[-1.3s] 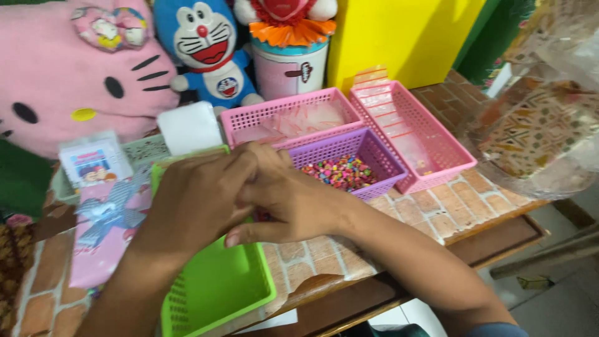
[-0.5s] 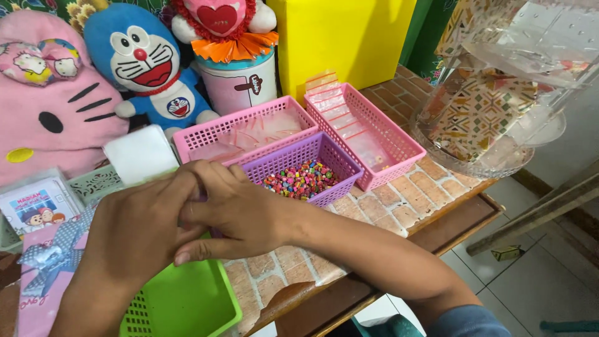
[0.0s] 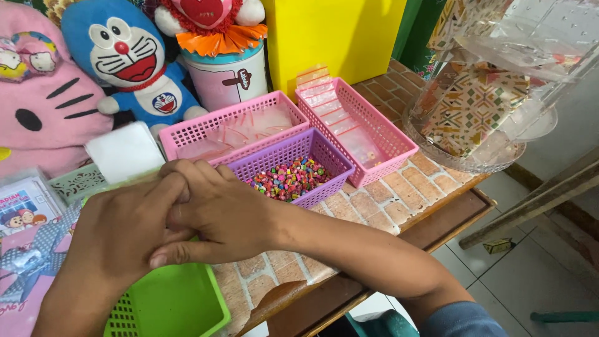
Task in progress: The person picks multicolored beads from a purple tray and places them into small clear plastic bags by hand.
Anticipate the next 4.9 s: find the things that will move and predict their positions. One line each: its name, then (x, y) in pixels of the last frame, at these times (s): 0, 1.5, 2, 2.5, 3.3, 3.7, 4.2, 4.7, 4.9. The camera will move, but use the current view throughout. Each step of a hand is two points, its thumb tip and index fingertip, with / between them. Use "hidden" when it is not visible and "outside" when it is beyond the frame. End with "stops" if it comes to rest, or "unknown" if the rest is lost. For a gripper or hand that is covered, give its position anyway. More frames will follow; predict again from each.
small clear plastic bag: hidden (175, 198) (169, 201) (184, 195) (192, 200) (192, 199) (189, 200) stops
left hand: (186, 222)/(174, 202) (192, 227)/(180, 182) (199, 208)/(171, 190) (218, 213)/(185, 194) (219, 218)/(193, 195) (219, 219)/(193, 198) (217, 217)/(193, 195) (209, 218)/(194, 189) (209, 218)/(194, 190)
right hand: (165, 265)/(180, 237) (176, 236)/(175, 214) (190, 212)/(179, 201) (249, 137)/(250, 146) (282, 166)/(270, 168) (267, 175)/(258, 180) (268, 178)/(267, 177) (263, 187)/(265, 183) (264, 186)/(263, 184)

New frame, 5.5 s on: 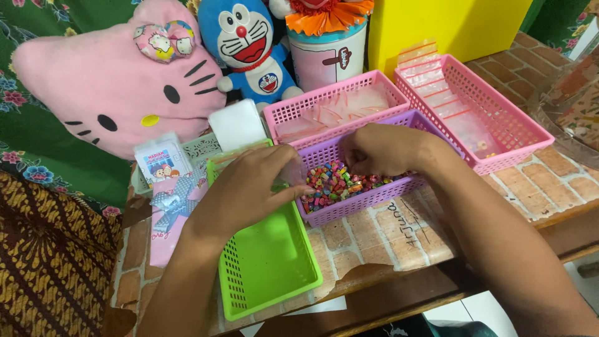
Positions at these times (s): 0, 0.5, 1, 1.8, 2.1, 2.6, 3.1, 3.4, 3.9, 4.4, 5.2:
left hand: (307, 193)/(297, 167) (309, 194)/(295, 169) (317, 191)/(300, 171) (321, 190)/(306, 172) (316, 179)/(305, 166) (320, 197)/(305, 173) (321, 200)/(302, 176) (323, 199)/(308, 178) (322, 196)/(308, 176) (321, 200)/(302, 175) (321, 201)/(309, 183)
right hand: (352, 173)/(352, 169) (309, 174)/(307, 168) (310, 165)/(305, 160) (393, 150)/(394, 152) (383, 151)/(390, 145) (349, 159)/(348, 154) (316, 178)/(312, 174) (328, 166)/(323, 168) (361, 166)/(362, 164) (315, 180)/(310, 175) (366, 157)/(367, 157)

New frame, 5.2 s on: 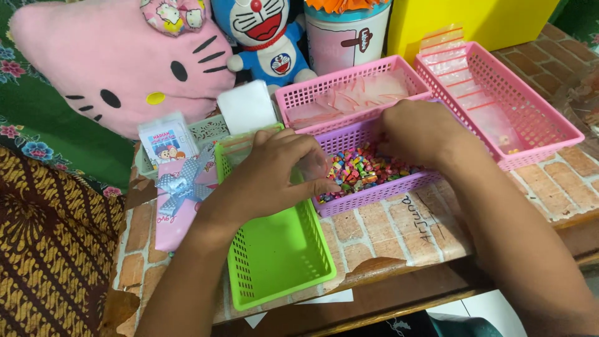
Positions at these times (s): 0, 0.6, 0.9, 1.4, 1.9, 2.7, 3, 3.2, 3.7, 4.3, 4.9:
small clear plastic bag: (312, 167) (313, 167) (314, 166) (312, 168) (312, 167) (311, 167) (312, 166) (312, 170) (311, 168) (328, 154) (324, 154)
left hand: (338, 192)/(324, 173) (339, 194)/(319, 172) (340, 194)/(312, 172) (340, 194)/(322, 176) (339, 194)/(318, 173) (339, 193)/(324, 174) (337, 193)/(312, 171) (339, 192)/(310, 175) (339, 189)/(316, 168) (325, 155)/(316, 152) (319, 146)/(312, 150)
right hand: (382, 148)/(382, 148) (342, 166)/(336, 163) (337, 163)/(326, 158) (373, 147)/(360, 149) (367, 153)/(373, 148) (357, 151)/(376, 148) (338, 159)/(334, 156) (328, 173)/(324, 172) (329, 176)/(319, 171) (334, 151)/(330, 145) (337, 148)/(334, 147)

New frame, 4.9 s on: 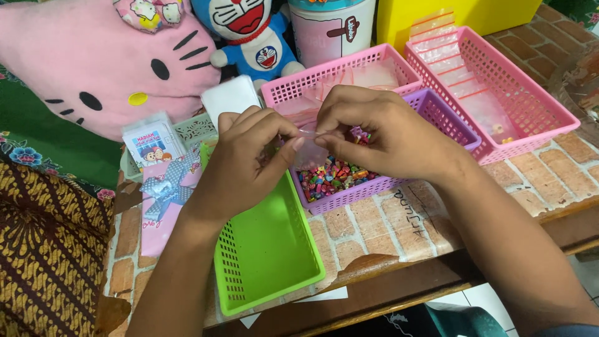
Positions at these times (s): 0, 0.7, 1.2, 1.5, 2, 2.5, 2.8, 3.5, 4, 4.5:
small clear plastic bag: (309, 150) (302, 151) (317, 123) (327, 113) (296, 123) (278, 125) (276, 131) (265, 141) (264, 147) (284, 143)
left hand: (303, 142)/(297, 146) (297, 141)/(292, 149) (280, 124)/(284, 124) (262, 111)/(280, 123) (302, 136)/(292, 106) (304, 134)/(282, 95) (301, 136)/(286, 108) (260, 108)/(267, 112) (258, 113)/(266, 112) (315, 154)/(299, 133)
right hand: (322, 143)/(318, 143) (320, 141)/(309, 140) (333, 113)/(332, 111) (338, 89)/(344, 98) (311, 113)/(306, 109) (315, 141)/(278, 121) (324, 128)/(290, 114) (327, 163)/(318, 161) (317, 153)/(317, 148) (323, 116)/(319, 102)

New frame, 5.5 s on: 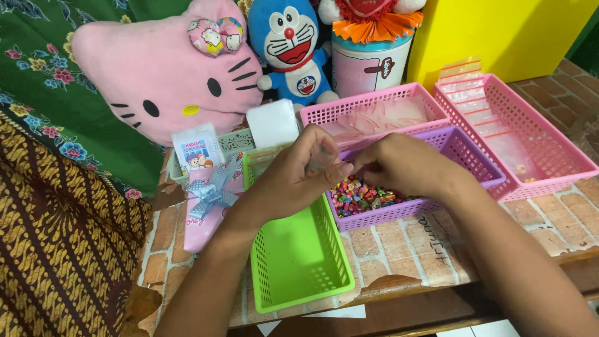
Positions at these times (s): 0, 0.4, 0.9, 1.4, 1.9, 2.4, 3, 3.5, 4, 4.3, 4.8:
small clear plastic bag: (319, 161) (318, 159) (324, 166) (333, 172) (332, 174) (310, 168) (316, 186) (329, 167) (341, 148) (340, 139) (334, 138)
left hand: (348, 169)/(335, 153) (345, 169)/(333, 155) (348, 180)/(335, 159) (350, 192)/(338, 170) (351, 195)/(348, 167) (321, 147)/(337, 145) (333, 164)/(345, 177) (333, 158)/(333, 180) (328, 154)/(337, 150) (323, 147)/(330, 144) (318, 140)/(317, 144)
right hand: (359, 181)/(356, 178) (355, 176)/(363, 168) (366, 176)/(361, 174) (350, 172)/(345, 166) (364, 164)/(358, 160) (356, 162)/(350, 161) (365, 181)/(341, 154) (348, 194)/(332, 192) (360, 145)/(359, 150) (356, 137)/(360, 142) (359, 136)/(355, 135)

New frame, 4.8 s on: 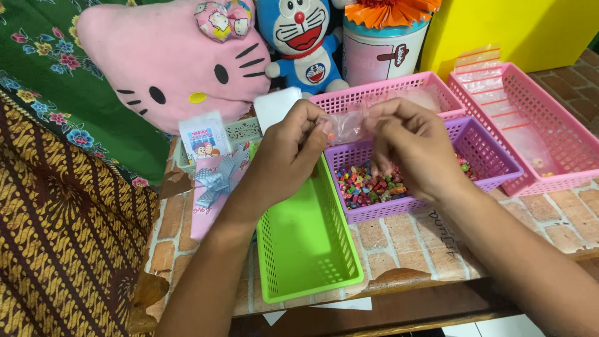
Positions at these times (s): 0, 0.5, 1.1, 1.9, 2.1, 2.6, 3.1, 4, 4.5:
small clear plastic bag: (344, 126) (356, 177) (365, 168) (360, 155) (364, 159) (355, 158) (354, 152) (343, 152) (356, 135)
left hand: (328, 127)/(327, 132) (346, 166)/(343, 173) (350, 148)/(346, 163) (352, 150)/(352, 159) (352, 149)/(351, 159) (348, 154)/(341, 160) (345, 142)/(343, 153) (340, 142)/(337, 153) (338, 137)/(343, 145)
right hand: (371, 125)/(367, 124) (442, 76)/(447, 75) (388, 137)/(384, 132) (361, 165)/(354, 142) (361, 166)/(352, 141) (388, 136)/(377, 120) (376, 170)/(368, 128) (347, 181)/(340, 143) (380, 134)/(374, 112)

